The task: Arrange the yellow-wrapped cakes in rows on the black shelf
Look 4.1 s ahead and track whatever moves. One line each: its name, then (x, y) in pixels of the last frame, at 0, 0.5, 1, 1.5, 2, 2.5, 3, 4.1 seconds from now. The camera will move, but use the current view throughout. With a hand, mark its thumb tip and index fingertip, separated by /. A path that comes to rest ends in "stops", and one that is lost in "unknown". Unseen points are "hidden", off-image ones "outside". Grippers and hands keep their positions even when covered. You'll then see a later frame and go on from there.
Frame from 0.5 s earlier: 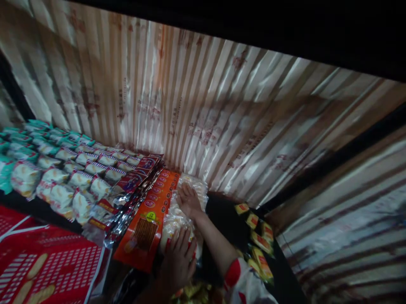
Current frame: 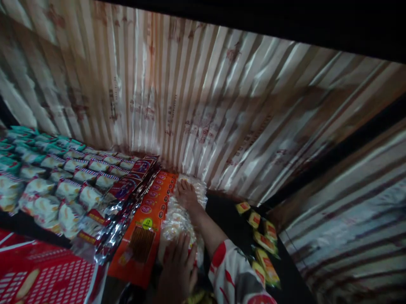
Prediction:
left hand: (198, 266)/(196, 243) (198, 265)/(196, 244) (197, 265)/(195, 245) (196, 264)/(195, 243) (195, 266)/(197, 246) (195, 268)/(194, 249) (194, 268)/(194, 249) (185, 266)/(190, 245)
right hand: (176, 189)/(178, 182) (178, 184)/(180, 179) (178, 184)/(179, 179) (173, 196)/(174, 187) (180, 200)/(182, 189) (177, 208)/(178, 194) (184, 222)/(183, 206) outside/(211, 299)

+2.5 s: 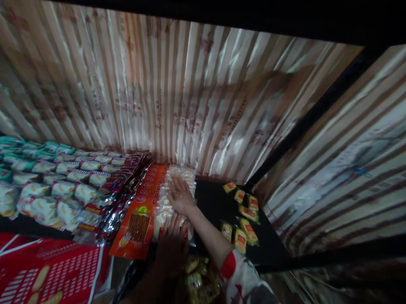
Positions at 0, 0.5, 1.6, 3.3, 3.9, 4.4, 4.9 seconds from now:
yellow-wrapped cake: hidden hidden hidden hidden hidden outside (206, 271)
left hand: (187, 240)/(186, 225) (187, 241)/(186, 226) (178, 240)/(182, 223) unknown
right hand: (168, 194)/(169, 183) (174, 204)/(174, 192) (203, 286)/(202, 262) unknown

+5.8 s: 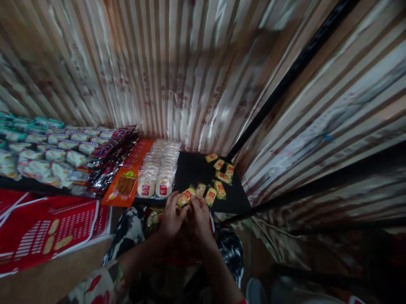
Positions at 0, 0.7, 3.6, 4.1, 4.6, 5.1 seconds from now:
yellow-wrapped cake: (185, 198) (190, 179) (184, 149) (184, 149) hidden hidden
yellow-wrapped cake: (211, 157) (211, 157) (193, 169) (188, 154) (184, 150) (184, 152)
left hand: (184, 206)/(183, 196) (185, 180)/(192, 172) unknown
right hand: (193, 199)/(193, 194) (191, 183)/(189, 182) (193, 174)/(194, 171) (189, 160)/(188, 157) (186, 156)/(187, 151) (188, 157)/(188, 153)

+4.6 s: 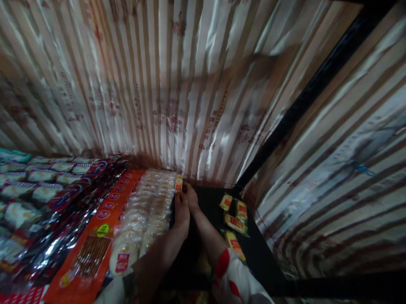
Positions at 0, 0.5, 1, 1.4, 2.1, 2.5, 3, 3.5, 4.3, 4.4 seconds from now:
yellow-wrapped cake: (205, 267) (206, 264) (207, 262) (208, 271) (197, 254) (190, 221) (181, 195) stops
right hand: (182, 191)/(183, 184) (184, 193)/(184, 187) (223, 240)/(216, 230) (219, 270)/(209, 255) (201, 256)/(196, 241) (193, 228)/(192, 220) (185, 203)/(182, 197) (182, 202)/(178, 193) (236, 255)/(233, 241) (238, 255)/(237, 240)

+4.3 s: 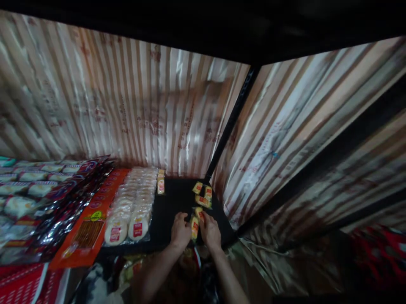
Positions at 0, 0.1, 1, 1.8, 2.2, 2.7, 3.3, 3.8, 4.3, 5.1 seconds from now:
yellow-wrapped cake: (200, 216) (202, 216) (174, 213) (169, 206) (163, 192) (161, 188) stops
yellow-wrapped cake: (195, 228) (195, 228) (195, 228) (195, 228) (195, 228) (195, 228) (195, 228) (192, 229) (188, 230) (176, 232)
left hand: (186, 224)/(188, 215) (185, 227)/(188, 217) (165, 212)/(166, 211) (165, 212)/(165, 211) (161, 206)/(162, 202) unknown
right hand: (202, 220)/(201, 212) (203, 220)/(204, 211) (177, 217)/(181, 202) (169, 206)/(170, 205) (166, 194)/(166, 186) (163, 193)/(164, 183) (164, 193)/(165, 186) (190, 210)/(189, 203) (192, 230)/(192, 222) (176, 236)/(171, 227)

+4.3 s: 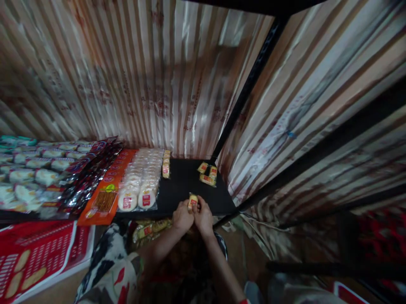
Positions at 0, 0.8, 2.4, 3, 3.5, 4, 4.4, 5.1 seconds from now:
yellow-wrapped cake: (193, 203) (181, 205) (165, 174) stops
yellow-wrapped cake: (207, 180) (207, 180) (207, 180) (199, 183) (173, 206) (173, 203) (172, 197) (165, 180)
left hand: (191, 207)/(191, 202) (176, 204)/(183, 200) (169, 184)/(168, 179) (179, 201)/(179, 194) (171, 211)/(169, 204) (167, 213)/(170, 205) (168, 211)/(172, 203) (167, 191)/(168, 184)
right hand: (196, 203)/(196, 197) (181, 207)/(177, 200) (171, 180)/(171, 174) (200, 187)/(198, 183) (176, 207)/(172, 202) (176, 203)/(183, 194) (175, 201)/(176, 196) (169, 183)/(168, 177)

